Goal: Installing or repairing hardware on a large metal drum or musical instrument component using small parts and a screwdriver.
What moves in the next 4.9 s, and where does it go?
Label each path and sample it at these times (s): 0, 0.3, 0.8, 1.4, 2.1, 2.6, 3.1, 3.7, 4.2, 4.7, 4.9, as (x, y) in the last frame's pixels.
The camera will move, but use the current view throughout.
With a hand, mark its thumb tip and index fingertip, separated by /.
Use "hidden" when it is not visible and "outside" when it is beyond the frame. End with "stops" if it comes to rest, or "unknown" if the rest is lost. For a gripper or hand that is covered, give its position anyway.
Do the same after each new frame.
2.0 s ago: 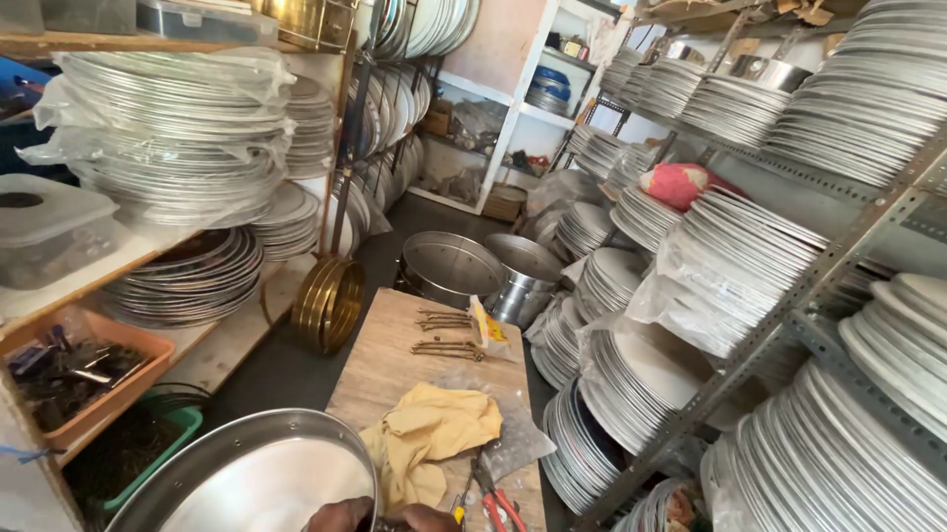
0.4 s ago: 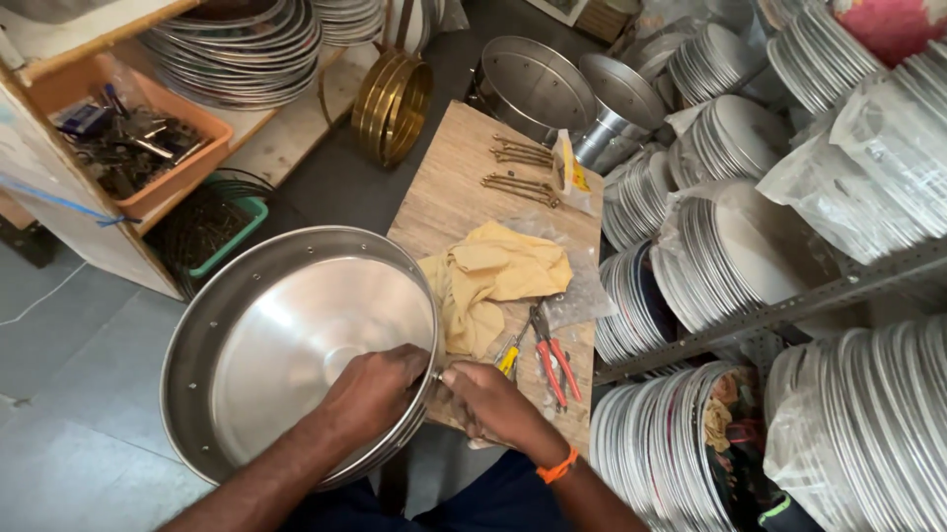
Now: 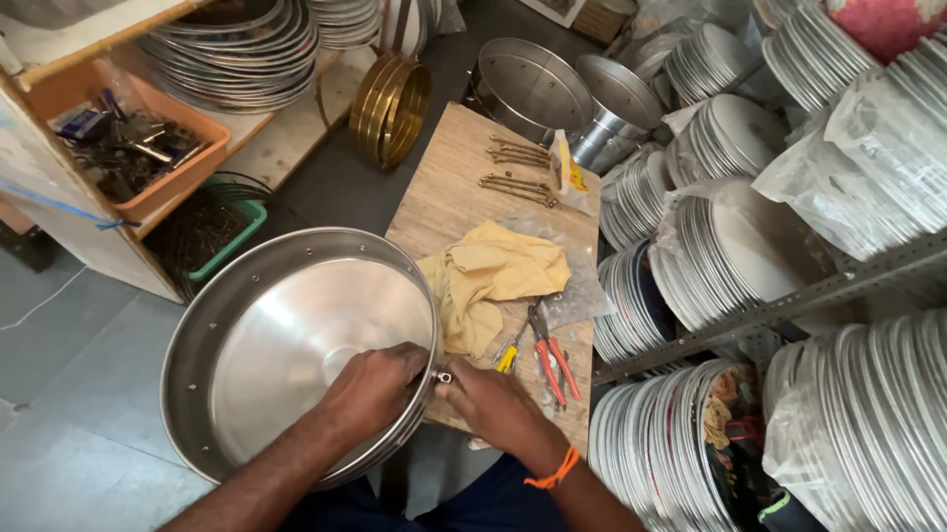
steel drum shell: (300, 359) (296, 358) (302, 353) (298, 352) (289, 357) (294, 355) (301, 350) (307, 362) (300, 362) (330, 373) (307, 357)
left hand: (417, 385)/(423, 373) (412, 379)/(421, 366) (390, 366)/(427, 347) (392, 358)/(409, 354) (412, 374)/(422, 365) (420, 380)/(423, 372) (424, 368)/(422, 375) (415, 364)/(425, 359) (428, 397)/(422, 378) (424, 403)/(434, 382) (419, 400)/(424, 386)
right hand: (441, 382)/(446, 400) (445, 372)/(450, 389) (450, 377)/(456, 379) (444, 376)/(450, 378) (440, 375)/(443, 388) (440, 378)/(449, 385) (449, 374)/(447, 397) (445, 379)/(445, 386) unknown

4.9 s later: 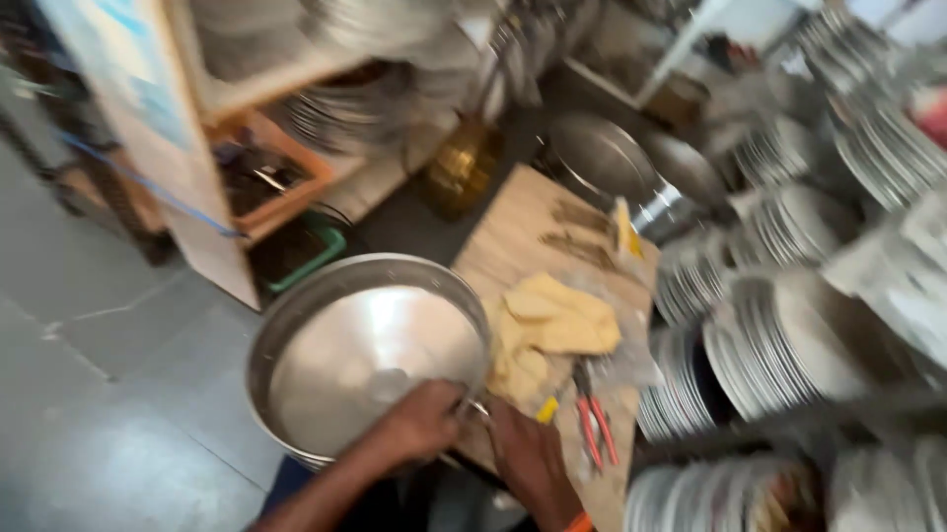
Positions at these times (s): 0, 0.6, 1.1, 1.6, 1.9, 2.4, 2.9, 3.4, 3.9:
steel drum shell: (370, 362) (386, 351) (395, 346) (397, 351) (394, 356) (393, 352) (421, 365) (425, 369) (430, 365)
yellow cloth: (550, 328) (550, 328) (550, 328) (550, 328) (550, 328) (550, 328) (550, 328) (559, 310) (589, 302)
small metal eye bolt: (478, 408) (496, 409) (508, 405) (514, 409) (509, 406) (513, 404) (556, 399) stops
left hand: (460, 422)/(466, 411) (471, 421)/(475, 413) (479, 422)/(488, 414) (483, 425)/(488, 420) (483, 422)/(489, 412) (489, 437)/(490, 387) (481, 478)/(484, 461) (482, 506)/(499, 479) (478, 507)/(505, 478)
right hand: (487, 417)/(490, 406) (489, 414)/(485, 423) (491, 420)/(504, 413) (494, 421)/(499, 426) (495, 420)/(503, 414) (502, 403)/(492, 424) (592, 407)/(588, 401) (588, 335)/(598, 314) (613, 334)/(616, 328)

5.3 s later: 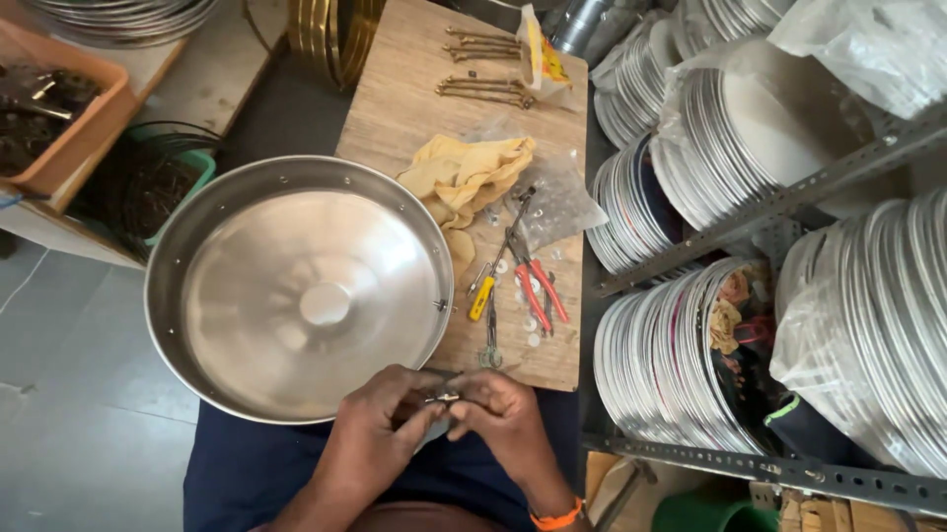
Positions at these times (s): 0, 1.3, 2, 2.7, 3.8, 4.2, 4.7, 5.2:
small metal eye bolt: (445, 398) (441, 403) (446, 406) (438, 430) (443, 440) (445, 435) (458, 432) (461, 432)
left hand: (435, 409)/(434, 384) (425, 420)/(431, 395) (428, 421)/(428, 400) (421, 444)/(418, 419) (435, 453)/(432, 440) (436, 446)/(430, 436) (438, 444)/(436, 434) (439, 438)/(437, 428)
right hand: (455, 406)/(451, 386) (462, 407)/(455, 404) (465, 412)/(457, 399) (450, 436)/(446, 417) (461, 442)/(454, 439) (466, 437)/(458, 441) (457, 441)/(464, 426) (456, 439)/(466, 419)

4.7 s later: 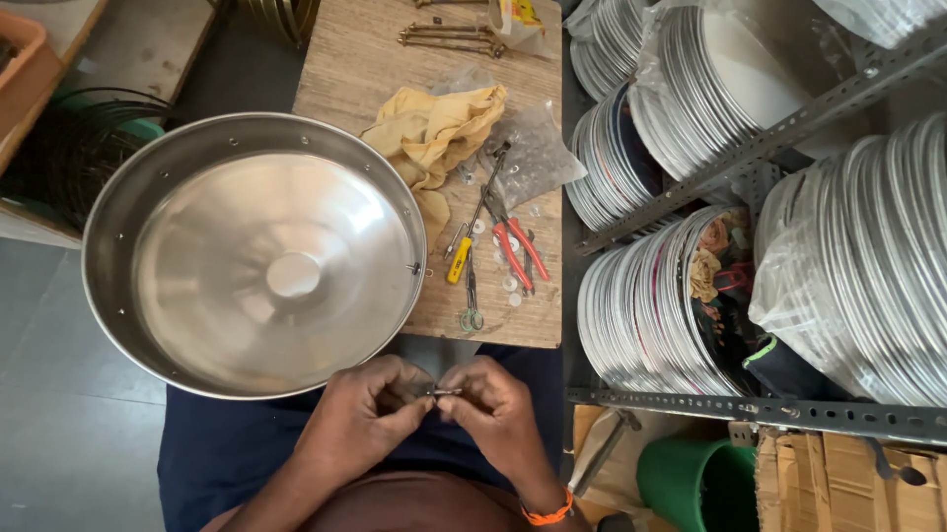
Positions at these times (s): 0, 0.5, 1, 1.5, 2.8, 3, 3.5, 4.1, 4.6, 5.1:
small metal eye bolt: (445, 392) (448, 391) (443, 389) (438, 390) hidden hidden (475, 375) (440, 388) (446, 363) (429, 339)
white washer: hidden hidden hidden hidden hidden (457, 340) (406, 381) (422, 386) hidden hidden
left hand: (426, 405)/(423, 394) (426, 399)/(423, 388) (427, 401)/(421, 394) (422, 401)/(418, 394) (399, 395)/(401, 400) (417, 381)/(419, 364) (398, 386)/(400, 392) (407, 382)/(417, 397) (366, 345)/(373, 348) (313, 295)/(329, 270)
right hand: (445, 400)/(451, 385) (444, 398)/(453, 378) (459, 383)/(448, 381) (442, 399)/(441, 388) (509, 277)/(512, 274) (469, 342)/(470, 346) (467, 385)/(463, 346) (451, 388)/(441, 372) (458, 370)/(458, 359) (439, 346)/(443, 343)

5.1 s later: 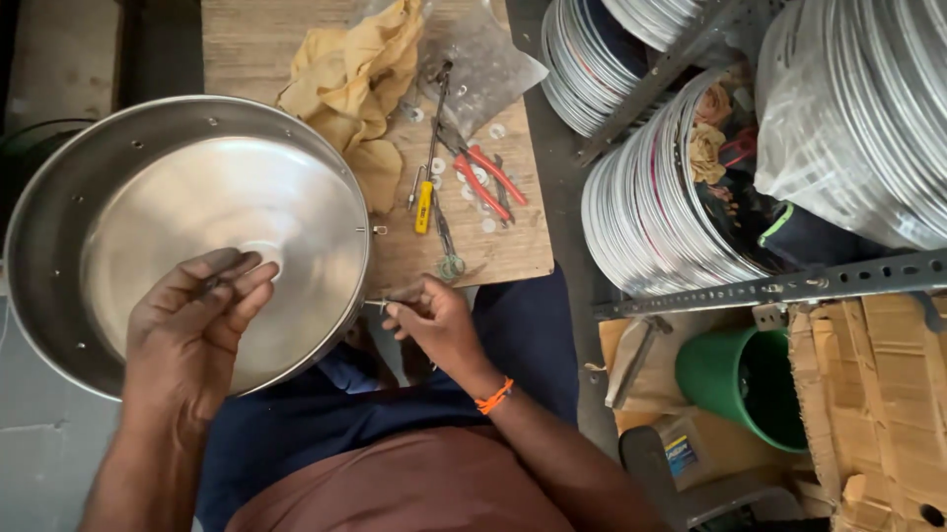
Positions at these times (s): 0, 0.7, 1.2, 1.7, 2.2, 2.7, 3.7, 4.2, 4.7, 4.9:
steel drum shell: (186, 248) (186, 248) (197, 252) (206, 255) (178, 250) (200, 269) (175, 275) (189, 282) (176, 264) (190, 276)
green-handled scissors: (445, 239) (445, 239) (445, 239) (445, 239) (445, 239) (441, 220) (415, 285) (402, 301) stops
small metal eye bolt: (377, 303) (375, 301) (395, 290) (397, 293) (463, 232) (457, 231) (442, 227) stops
left hand: (220, 288)/(232, 256) (298, 295)/(315, 276) (366, 340)/(345, 316) (363, 335)/(355, 335) (336, 320)/(330, 316) (323, 326)/(320, 326) (328, 340)/(318, 348) (342, 359)/(336, 357) (355, 332)/(349, 333) (363, 346)/(351, 344)
right hand: (391, 307)/(396, 303) (384, 306)/(393, 302) (408, 295)/(413, 292) (410, 298)/(417, 298) (474, 240)/(477, 233) (435, 239)/(443, 210) (437, 305)/(422, 279) (406, 319)/(398, 294) (383, 324)/(392, 289) (408, 308)/(415, 291)

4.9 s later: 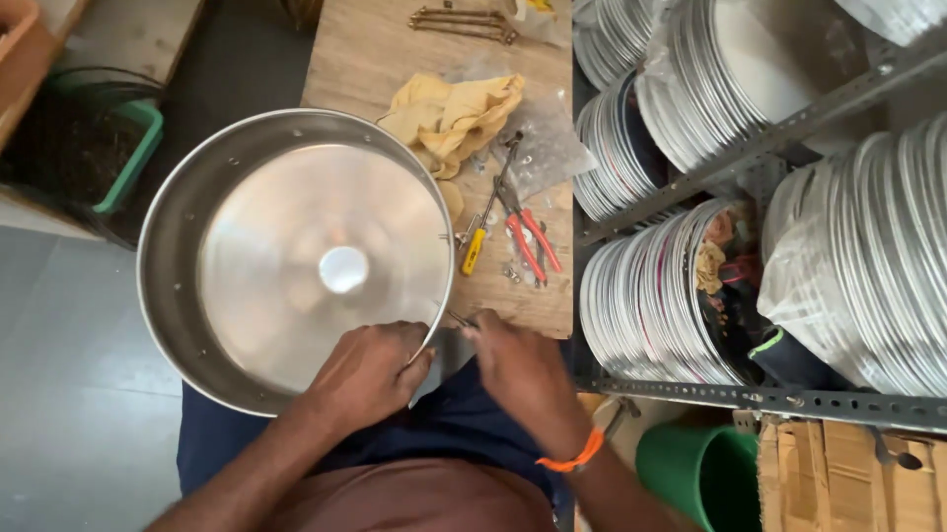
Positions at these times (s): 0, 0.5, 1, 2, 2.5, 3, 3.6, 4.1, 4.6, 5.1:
steel drum shell: (296, 263) (297, 285) (279, 262) (301, 262) (302, 263) (300, 268) (304, 267) (324, 260) (311, 276) (295, 263)
green-handled scissors: (462, 321) (469, 331) (462, 314) (485, 332) (469, 326) (462, 327) (482, 343) (491, 335) (484, 339) (475, 329)
left hand: (429, 358)/(416, 355) (415, 395)/(406, 391) (431, 334)/(422, 329) (404, 353)/(393, 351) (413, 354)/(403, 352) (414, 359)/(406, 354) (442, 356)/(434, 355) (434, 343)/(425, 343) (429, 349)/(424, 350) (435, 333)/(425, 335)
right hand: (475, 332)/(482, 317) (473, 340)/(468, 354) (461, 344)/(471, 300) (507, 358)/(494, 330) (504, 360)/(483, 330) (494, 360)/(476, 333) (471, 357)/(484, 314) (486, 342)/(498, 326) (472, 355)/(468, 369) (473, 343)/(475, 321)

